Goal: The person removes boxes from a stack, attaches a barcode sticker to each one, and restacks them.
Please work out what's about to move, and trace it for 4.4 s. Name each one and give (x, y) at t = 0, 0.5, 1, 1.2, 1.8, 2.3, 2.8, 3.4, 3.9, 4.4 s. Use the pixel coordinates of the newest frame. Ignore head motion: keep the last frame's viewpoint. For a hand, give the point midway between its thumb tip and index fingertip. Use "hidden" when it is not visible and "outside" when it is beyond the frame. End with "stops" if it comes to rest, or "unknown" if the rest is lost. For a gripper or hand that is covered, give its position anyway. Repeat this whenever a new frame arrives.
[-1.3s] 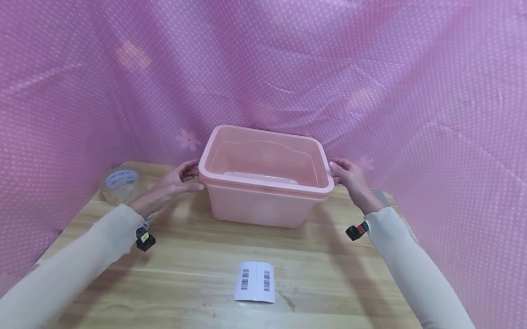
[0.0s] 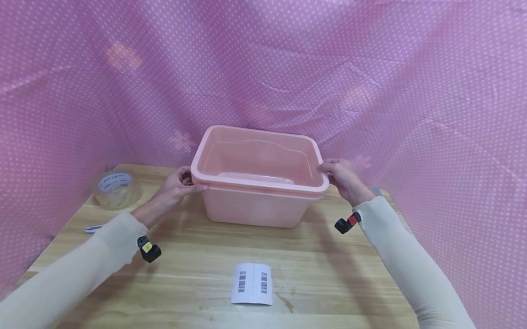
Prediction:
pink plastic box: (260, 167) (259, 165) (260, 162) (260, 163) (261, 162) (259, 160) (257, 159) (259, 153) (259, 148) (257, 140)
right hand: (313, 167) (314, 167) (314, 165) (315, 166) (315, 161) (312, 155) (311, 153) (313, 148) (315, 142) (321, 135)

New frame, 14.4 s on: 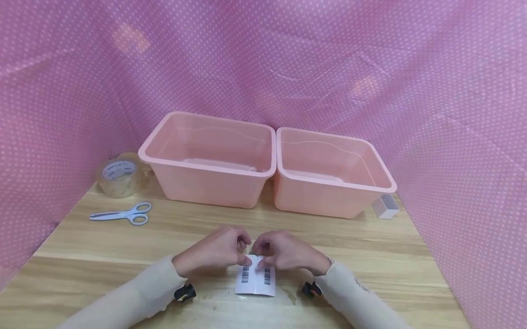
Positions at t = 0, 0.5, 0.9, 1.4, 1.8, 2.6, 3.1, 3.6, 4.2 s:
white sticker backing sheet: (255, 276) (256, 277) (257, 277) (257, 278) (256, 270) (258, 253) (258, 243) stops
white barcode sticker: (267, 276) (267, 277) (269, 277) (269, 278) (267, 271) (270, 250) (267, 240) (266, 238) (264, 234)
left hand: (248, 252) (249, 253) (251, 255) (251, 255) (251, 252) (253, 237) (254, 227) stops
right hand: (253, 259) (253, 261) (255, 256) (257, 260) (257, 254) (257, 233) (259, 225) stops

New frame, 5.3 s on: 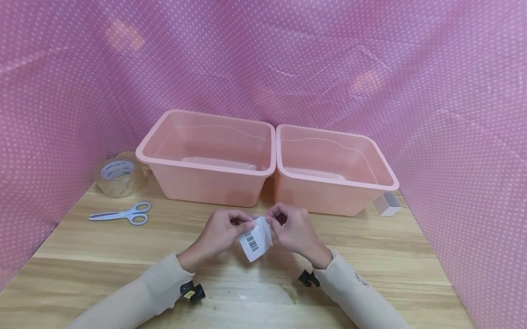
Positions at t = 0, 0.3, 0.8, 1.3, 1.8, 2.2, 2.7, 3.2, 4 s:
white sticker backing sheet: (254, 242) (254, 242) (255, 242) (255, 241) (257, 239) (255, 245) (259, 282) (259, 290) (259, 289)
white barcode sticker: (267, 232) (268, 232) (272, 229) (276, 226) (280, 222) (283, 217) (280, 218) (272, 221) (261, 230)
left hand: (251, 225) (250, 224) (249, 224) (248, 226) (248, 227) (250, 229) (259, 263) (257, 261) (256, 229)
right hand: (265, 219) (266, 218) (271, 215) (277, 212) (283, 208) (287, 205) (285, 203) (279, 205) (273, 211)

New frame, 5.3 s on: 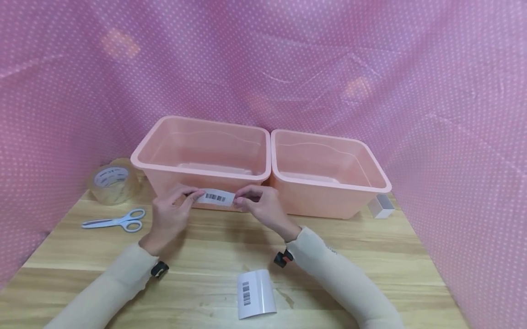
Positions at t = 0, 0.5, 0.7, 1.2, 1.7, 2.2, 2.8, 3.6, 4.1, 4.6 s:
white barcode sticker: (216, 197) (208, 192) (204, 188) (201, 185) stops
left hand: (199, 193) (191, 186) (187, 184) (185, 182) (184, 181) (185, 182) (188, 181) (200, 184) (208, 193) (230, 222)
right hand: (231, 199) (221, 192) (218, 190) (207, 192) (205, 189) (205, 188) (205, 188) (206, 187) (218, 194) (239, 218)

